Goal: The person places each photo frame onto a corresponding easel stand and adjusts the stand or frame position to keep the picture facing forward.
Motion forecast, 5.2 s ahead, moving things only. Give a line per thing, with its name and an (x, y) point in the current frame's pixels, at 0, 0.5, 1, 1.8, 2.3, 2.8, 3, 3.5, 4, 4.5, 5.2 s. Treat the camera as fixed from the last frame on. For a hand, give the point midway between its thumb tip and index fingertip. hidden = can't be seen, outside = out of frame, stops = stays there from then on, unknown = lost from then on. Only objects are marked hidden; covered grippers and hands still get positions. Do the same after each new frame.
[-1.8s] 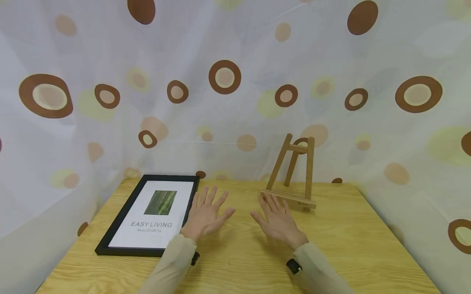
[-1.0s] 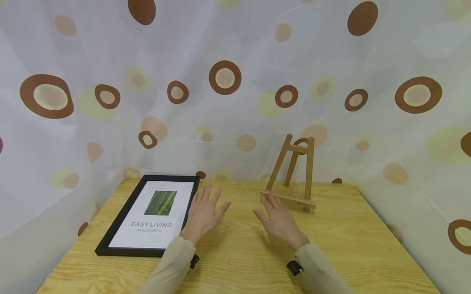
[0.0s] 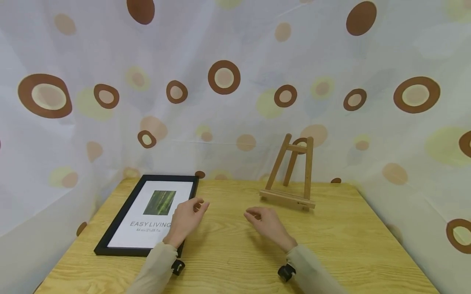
black photo frame with Easy Living print: (155, 211) (155, 211) (155, 211) (155, 211) (155, 211) (155, 211) (155, 211) (155, 209) (155, 210) (158, 211) (172, 205)
left hand: (214, 199) (191, 201) (164, 208) (126, 215) (123, 220) (124, 222) (123, 224) (123, 222) (125, 217) unknown
right hand: (249, 209) (237, 216) (217, 226) (194, 237) (194, 233) (192, 233) (193, 234) (193, 231) (193, 231) (197, 228) (210, 233)

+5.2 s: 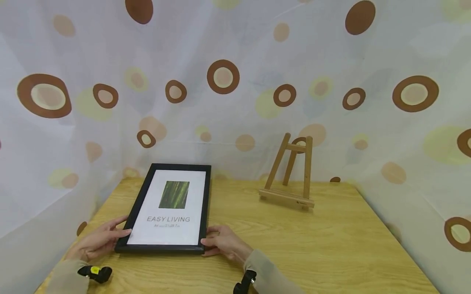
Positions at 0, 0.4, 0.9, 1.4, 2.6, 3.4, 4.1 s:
black photo frame with Easy Living print: (171, 205) (180, 196) (187, 187) (193, 183) (221, 172) (243, 163) (263, 156)
left hand: (139, 219) (148, 218) (155, 212) (164, 209) (194, 200) (216, 190) (231, 183)
right hand: (210, 232) (220, 226) (227, 219) (233, 212) (258, 201) (278, 194) (296, 188)

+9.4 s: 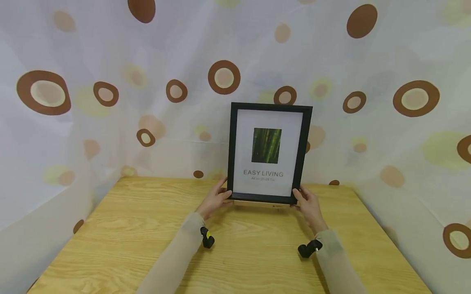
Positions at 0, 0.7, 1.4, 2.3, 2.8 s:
black photo frame with Easy Living print: (266, 154) (252, 154) (242, 152) (238, 151) (238, 151)
small wooden easel stand: (261, 205) (250, 205) (239, 203) (235, 200) (235, 200)
left hand: (235, 182) (223, 184) (213, 181) (210, 181) (209, 180)
right hand: (299, 184) (286, 184) (276, 182) (271, 179) (271, 179)

